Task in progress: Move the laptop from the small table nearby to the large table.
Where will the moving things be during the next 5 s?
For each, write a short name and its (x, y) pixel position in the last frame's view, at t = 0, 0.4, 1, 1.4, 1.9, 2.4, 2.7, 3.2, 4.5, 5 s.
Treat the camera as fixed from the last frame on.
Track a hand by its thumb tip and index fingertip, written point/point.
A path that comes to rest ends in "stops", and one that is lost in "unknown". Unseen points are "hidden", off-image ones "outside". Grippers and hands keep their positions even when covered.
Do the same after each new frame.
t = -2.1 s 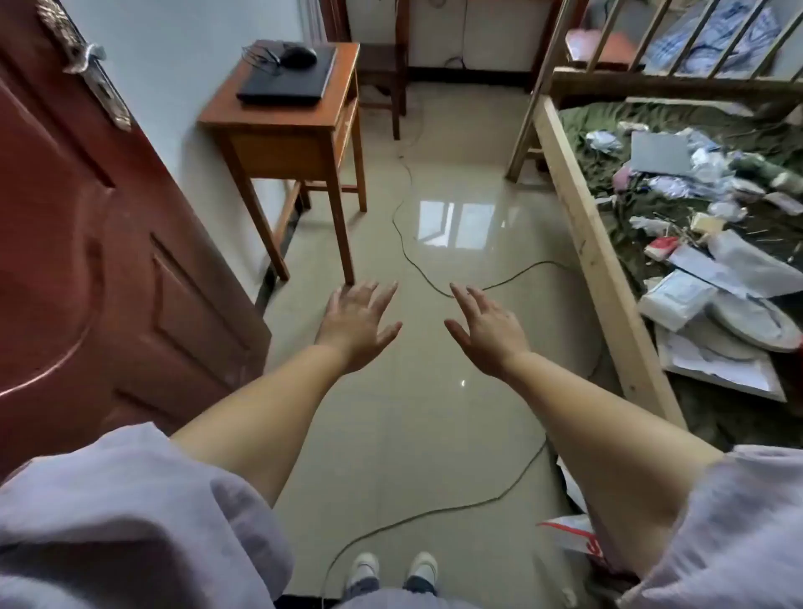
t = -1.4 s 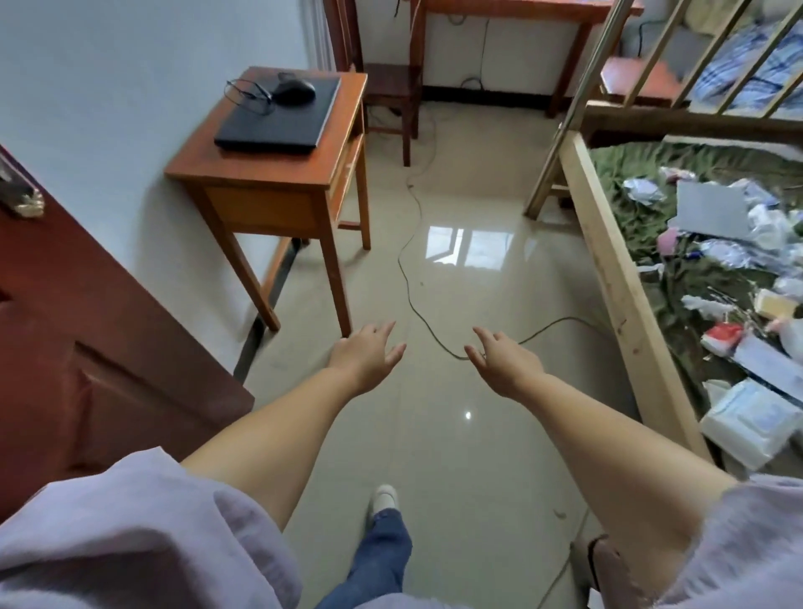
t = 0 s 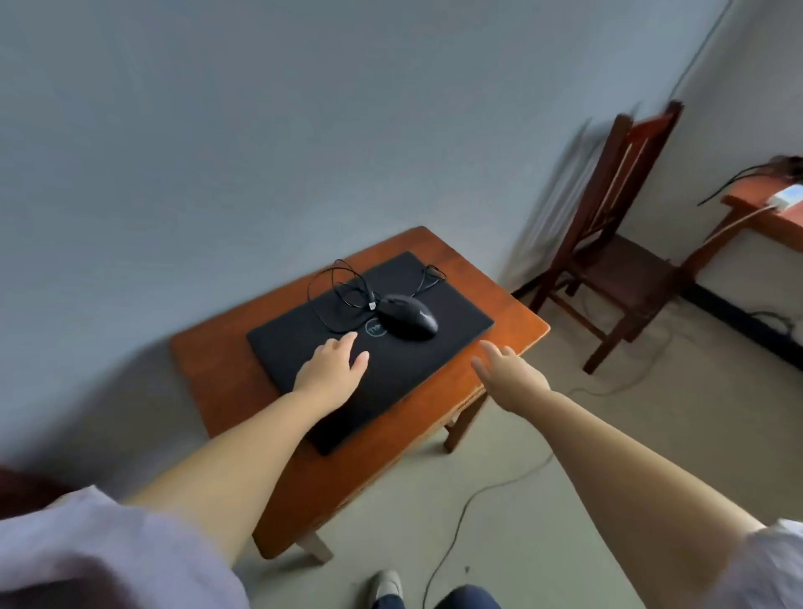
black Dell laptop: (370, 348) (370, 348) (377, 344) (388, 332) (509, 314) (713, 367) outside outside outside outside
black wired mouse: (406, 316) (406, 316) (406, 316) (421, 307) (549, 306) (774, 378) outside outside outside outside
left hand: (364, 350)/(352, 331) (298, 354)/(278, 344) (281, 356)/(265, 397) (292, 333)/(273, 370) (430, 266)/(401, 285) (641, 288)/(600, 295) (739, 297)/(691, 303) outside/(773, 256) outside outside
right hand: (478, 364)/(477, 347) (440, 294)/(444, 284) (428, 276)/(444, 288) (445, 266)/(456, 286) (605, 289)/(602, 319) outside outside outside outside outside

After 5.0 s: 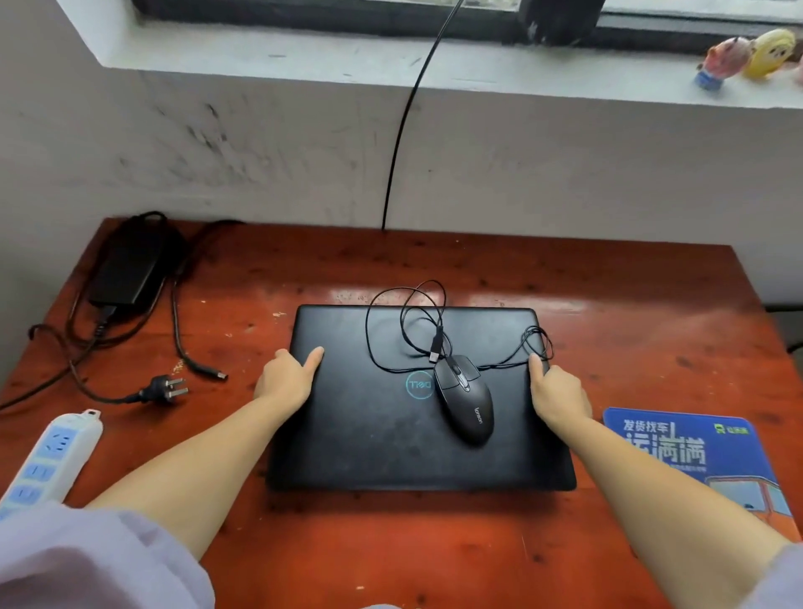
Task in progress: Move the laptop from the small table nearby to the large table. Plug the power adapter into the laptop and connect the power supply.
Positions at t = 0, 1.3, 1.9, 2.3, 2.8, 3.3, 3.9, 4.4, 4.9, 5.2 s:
black wired mouse: (463, 398) hidden hidden (309, 337) (309, 337) (309, 337) hidden hidden hidden hidden
black power adapter with cables: (133, 266) (133, 266) (130, 265) (125, 262) (116, 257) (98, 251) (102, 251) (122, 261) (119, 265) (97, 274)
left hand: (316, 347)/(283, 365) (218, 379)/(233, 353) (274, 338)/(274, 335) (274, 324)/(279, 316) (271, 306)/(287, 295) (277, 288)/(280, 287) (292, 288)/(286, 290) (295, 317)/(295, 316) (289, 319)/(295, 313) (221, 388)/(231, 381)
right hand: (534, 355)/(547, 383) (324, 334)/(336, 336) (304, 316)/(333, 315) (299, 313)/(326, 319) (318, 260)/(340, 286) (322, 247)/(340, 284) (313, 254)/(332, 281) (317, 287)/(331, 307) (324, 300)/(332, 311) (199, 323)/(199, 326)

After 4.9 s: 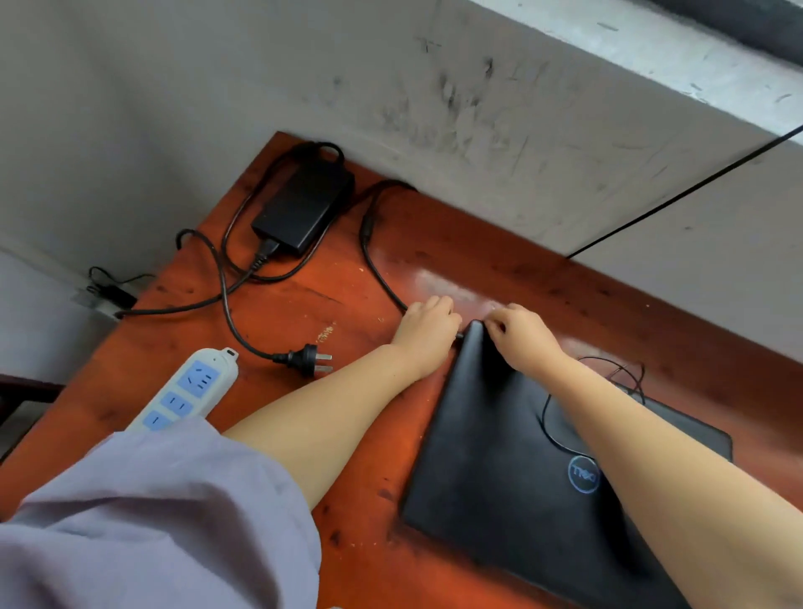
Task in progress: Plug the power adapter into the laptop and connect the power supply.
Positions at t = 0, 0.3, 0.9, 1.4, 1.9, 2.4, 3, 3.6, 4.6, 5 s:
black power adapter with cables: (304, 205) (294, 216) (283, 210) (255, 225) (261, 224) (266, 221) (273, 219) (280, 217) (295, 209) (299, 206)
left hand: (450, 329)/(453, 322) (376, 389)/(381, 380) (213, 405)/(168, 364) (206, 402)/(173, 370) (209, 400)/(170, 367) (206, 401)/(168, 366) (206, 399)/(169, 366) (207, 397)/(168, 364) (206, 400)/(172, 368) (204, 403)/(175, 372)
right hand: (493, 322)/(491, 334) (375, 308)/(366, 306) (307, 337)/(309, 325) (201, 354)/(190, 351) (182, 360)/(181, 355) (183, 353)/(178, 350) (181, 356)/(174, 351) (182, 360)/(174, 351) (204, 363)/(199, 356) (195, 372)/(195, 357)

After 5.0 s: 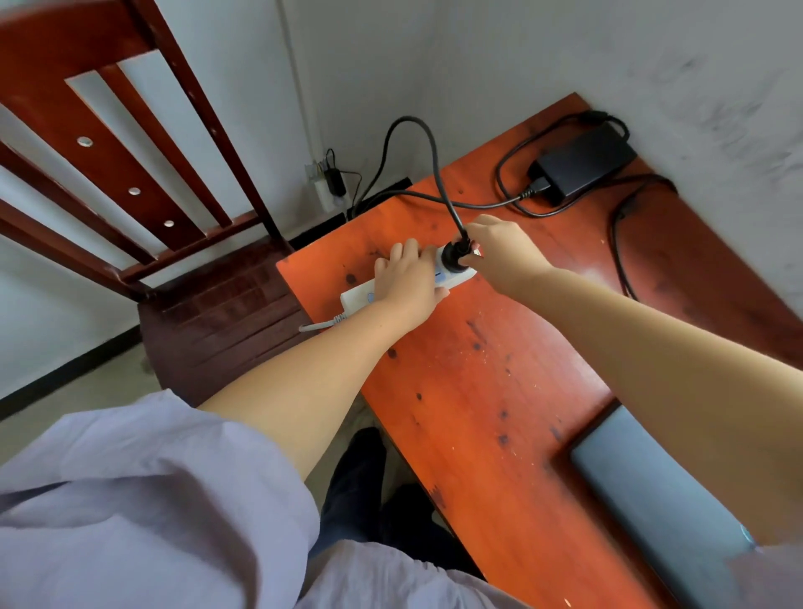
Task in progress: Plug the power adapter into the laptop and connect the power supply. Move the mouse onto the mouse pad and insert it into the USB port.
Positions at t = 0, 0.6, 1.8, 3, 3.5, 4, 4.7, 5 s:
black Dell laptop: (684, 521) (684, 521) (684, 521) (684, 521) (684, 521) (684, 521) (684, 521) (714, 519)
left hand: (445, 282)/(432, 248) (626, 324)/(622, 310) outside outside outside outside outside outside
right hand: (465, 253)/(464, 242) (650, 364)/(659, 333) (801, 596)/outside outside outside outside outside outside

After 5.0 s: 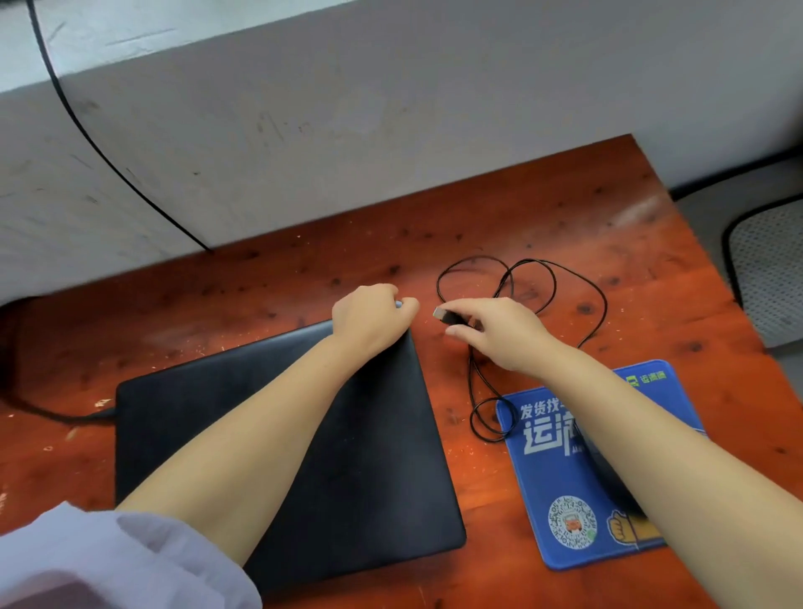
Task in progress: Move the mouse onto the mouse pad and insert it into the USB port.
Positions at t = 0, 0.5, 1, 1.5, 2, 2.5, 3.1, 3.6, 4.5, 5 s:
black Dell laptop: (289, 455) (288, 474) (285, 480) (283, 475) (285, 471) (286, 473) (289, 471) (285, 476) (278, 482) (279, 478)
left hand: (402, 300)/(389, 318) (362, 274)/(351, 306) (347, 269)/(335, 300) (352, 270)/(340, 303) (353, 268)/(341, 300) (357, 271)/(350, 301) (360, 274)/(351, 301) (354, 273)/(346, 303) (342, 268)/(330, 301) (350, 271)/(335, 304)
right hand: (446, 327)/(437, 308) (406, 308)/(395, 324) (387, 308)/(381, 330) (382, 322)/(392, 342) (387, 319)/(403, 337) (389, 323)/(395, 342) (393, 324)/(415, 340) (393, 335)/(384, 334) (369, 319)/(397, 356) (367, 327)/(416, 348)

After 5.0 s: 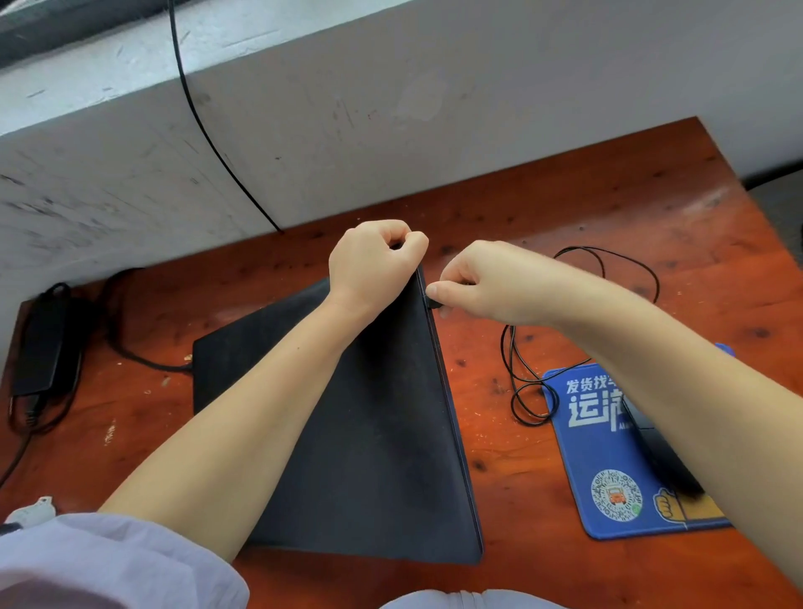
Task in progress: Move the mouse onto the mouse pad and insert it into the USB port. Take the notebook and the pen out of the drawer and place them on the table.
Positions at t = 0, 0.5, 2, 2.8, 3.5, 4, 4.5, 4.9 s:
black Dell laptop: (341, 418) (339, 415) (297, 453) hidden hidden hidden hidden hidden
left hand: (412, 237)/(397, 265) (443, 264)/(433, 288) (573, 570)/(594, 531) outside outside outside outside outside
right hand: (426, 285)/(469, 307) (458, 310)/(459, 312) outside/(696, 603) outside outside outside outside outside

